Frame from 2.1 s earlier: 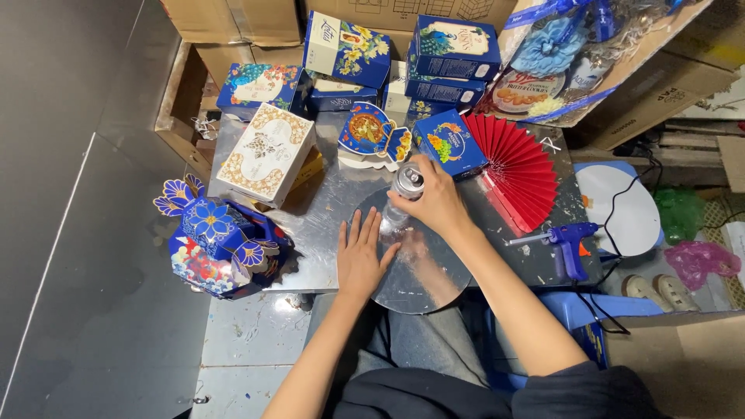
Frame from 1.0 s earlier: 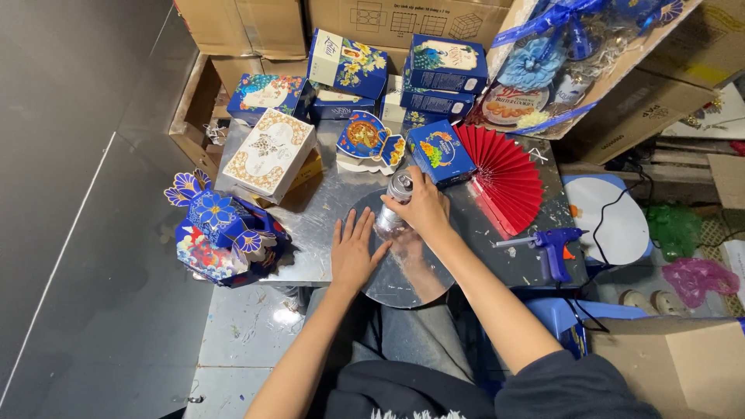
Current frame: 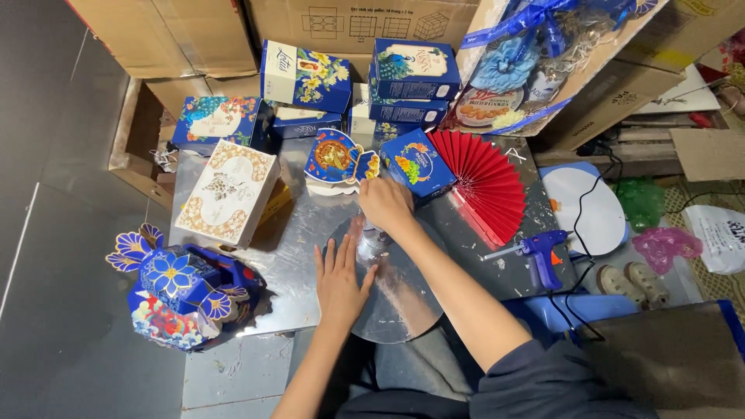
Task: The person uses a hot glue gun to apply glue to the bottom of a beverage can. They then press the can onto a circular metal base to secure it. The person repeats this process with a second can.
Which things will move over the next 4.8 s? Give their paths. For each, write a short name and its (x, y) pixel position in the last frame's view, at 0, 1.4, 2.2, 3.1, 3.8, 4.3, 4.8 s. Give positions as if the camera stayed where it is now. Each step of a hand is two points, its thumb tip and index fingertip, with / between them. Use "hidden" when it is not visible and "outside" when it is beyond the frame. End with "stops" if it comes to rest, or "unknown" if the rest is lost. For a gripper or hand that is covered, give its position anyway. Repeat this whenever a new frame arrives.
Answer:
left hand: (380, 265)/(354, 236) (417, 216)/(386, 187) (416, 218)/(386, 189) (417, 221)/(389, 191) (418, 222)/(390, 190) (392, 245)/(364, 218) (379, 247)/(365, 224)
right hand: (361, 179)/(368, 199) (362, 181)/(367, 189) (364, 179)/(370, 197) (364, 179)/(372, 199) (364, 180)/(373, 197) (361, 179)/(371, 197) (388, 125)/(381, 151)

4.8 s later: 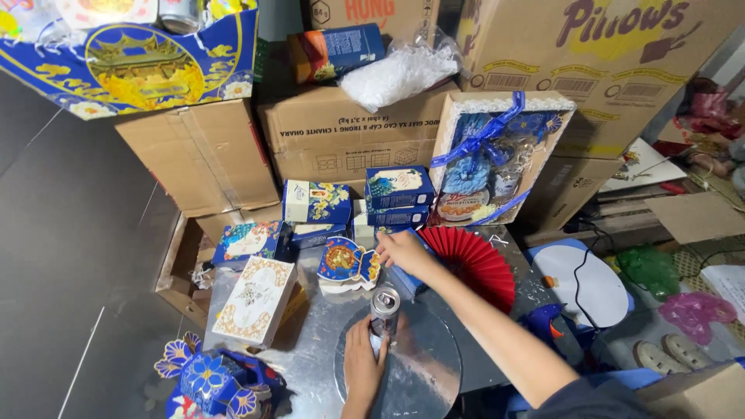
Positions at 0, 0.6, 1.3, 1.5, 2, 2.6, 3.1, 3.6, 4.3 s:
silver Tiger beer can: hidden hidden hidden (455, 25) outside (480, 325) (435, 322) (420, 319) (407, 312)
left hand: (386, 336)/(371, 316) (392, 330)/(367, 314) (385, 330)/(377, 330) (382, 326)/(375, 325) (404, 357)/(378, 331) (383, 350)/(360, 319) (374, 382)/(363, 359) (380, 362)/(362, 338) (386, 362)/(354, 344)
right hand: (379, 231)/(376, 251) (466, 12)/(466, 15) (437, 55)/(472, 43) (442, 37)/(477, 20) outside (454, 345)/(469, 326) (419, 353)/(437, 326) (411, 341)/(429, 319) (399, 336)/(417, 321)

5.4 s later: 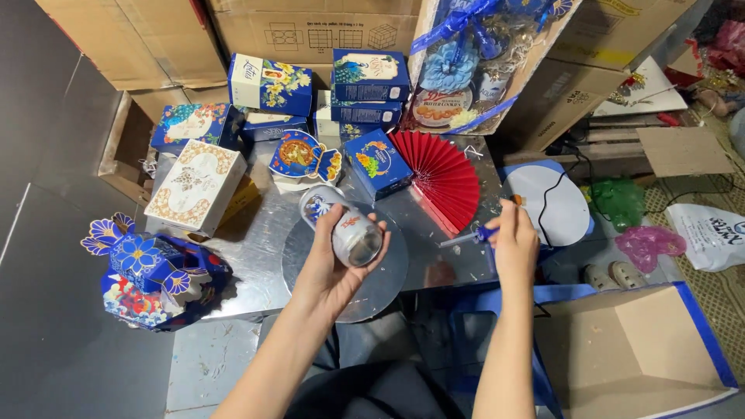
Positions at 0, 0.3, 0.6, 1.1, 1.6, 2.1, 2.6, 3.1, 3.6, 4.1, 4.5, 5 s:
silver Tiger beer can: (341, 225) (342, 244) (330, 260) (375, 224) (414, 246) (401, 248) (391, 249) stops
blue hot glue gun: (489, 236) (497, 236) (496, 235) (629, 213) (549, 311) (531, 304) (524, 301) (522, 300) (522, 300) (528, 299) (515, 298) (512, 294)
left hand: (340, 204)/(363, 215) (339, 238)/(362, 238) (341, 280)/(348, 248) (355, 230)/(392, 214) (378, 245)/(423, 235) (367, 254)/(408, 240) (362, 259)/(396, 239) (360, 259)/(397, 241) (362, 260)/(399, 241) (355, 248)/(399, 239) stops
right hand: (507, 203)/(497, 205) (490, 251)/(506, 238) (488, 247)/(504, 242) (628, 235)/(595, 216) (548, 345)/(502, 322) (527, 336)/(486, 322) (520, 331)/(480, 321) (518, 330)/(480, 320) (518, 329)/(478, 321) (526, 328)/(482, 317) (510, 326)/(473, 318) (507, 320)/(468, 315)

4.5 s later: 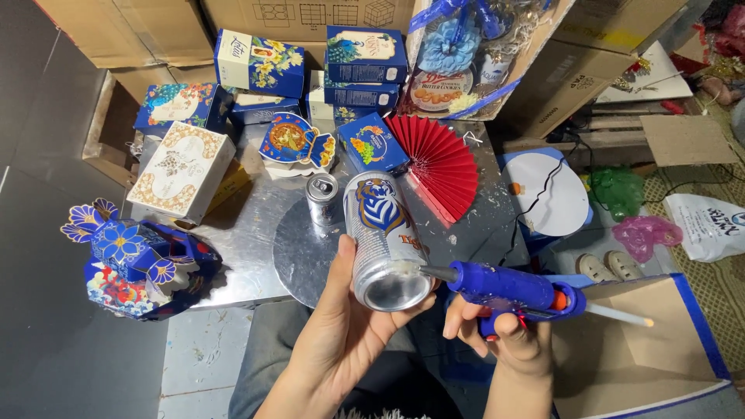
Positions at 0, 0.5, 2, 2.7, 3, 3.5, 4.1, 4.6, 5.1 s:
silver Tiger beer can: (385, 241) (382, 240) (366, 250) stops
blue hot glue gun: (512, 293) (510, 288) (511, 316) (508, 305) (508, 305) (503, 299) (517, 305) (507, 303) (506, 300)
left hand: (347, 241)/(398, 231) (343, 242)/(397, 231) (372, 280)/(395, 226) (370, 277)/(393, 226) (371, 278)/(391, 228) (366, 272)/(386, 227) stops
right hand: (507, 323)/(468, 313) (503, 317)/(462, 309) (491, 348)/(467, 319) (492, 334)/(457, 313) (492, 333)/(456, 314) (485, 325)/(448, 310) (491, 330)/(462, 307) (485, 333)/(450, 319) (487, 330)/(451, 315)

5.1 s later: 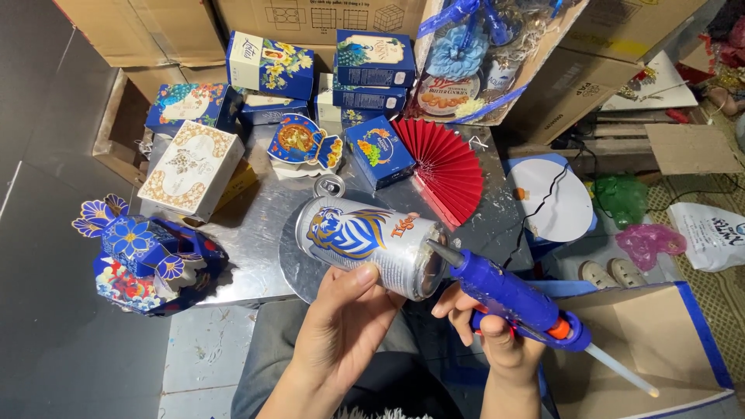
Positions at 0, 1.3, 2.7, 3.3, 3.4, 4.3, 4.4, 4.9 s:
silver Tiger beer can: (371, 246) (354, 243) (337, 239) (330, 244) (331, 245) (333, 251) (334, 253) (323, 231)
blue hot glue gun: (512, 300) (487, 325) (470, 326) (489, 326) (495, 324) (501, 318) (502, 317) (583, 335)
left hand: (372, 268)/(395, 230) (391, 278)/(373, 225) (372, 268)/(348, 222) (371, 281)/(347, 234) (371, 283)/(349, 240) (375, 289)/(316, 222) (377, 291)/(317, 221) (348, 273)/(341, 222)
right hand: (493, 329)/(456, 315) (450, 336)/(474, 296) (451, 305)/(415, 301) (457, 341)/(436, 320) (464, 341)/(441, 326) (477, 340)/(448, 331) (477, 339)/(448, 331) (557, 362)/(505, 333)

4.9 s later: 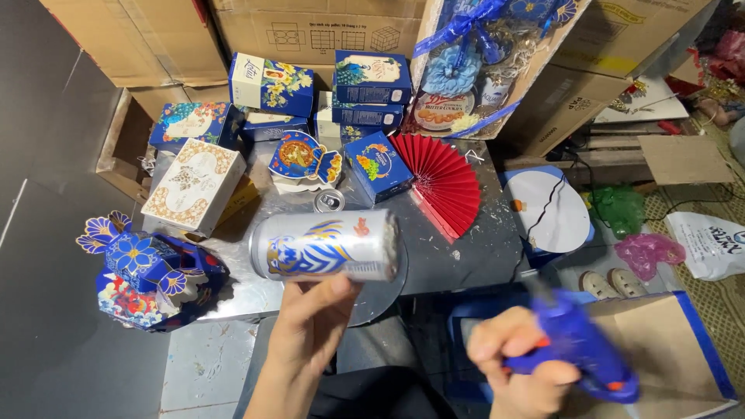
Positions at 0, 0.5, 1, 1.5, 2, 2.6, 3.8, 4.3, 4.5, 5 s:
silver Tiger beer can: (325, 246) (355, 250) (363, 252) (375, 258) (381, 259) (372, 257) (370, 253) (359, 254) (355, 253) (349, 259)
blue hot glue gun: (579, 346) (485, 337) (481, 342) (481, 339) (491, 328) (482, 333) (512, 302) (497, 312) stops
left hand: (349, 287)/(342, 237) (348, 273)/(346, 277) (343, 263)/(375, 246) (349, 262)/(385, 248) (354, 261)/(387, 250) (346, 258)/(379, 244) (336, 256)/(373, 236) (347, 270)/(373, 242) (355, 280)/(340, 306) (363, 284)/(372, 256)
right hand: (554, 373)/(504, 345) (512, 313)/(432, 335) (492, 310)/(433, 332) (463, 371)/(434, 351) (482, 359)/(444, 353) (472, 364)/(433, 350) (520, 326)/(474, 340) (479, 330)/(450, 333) stops

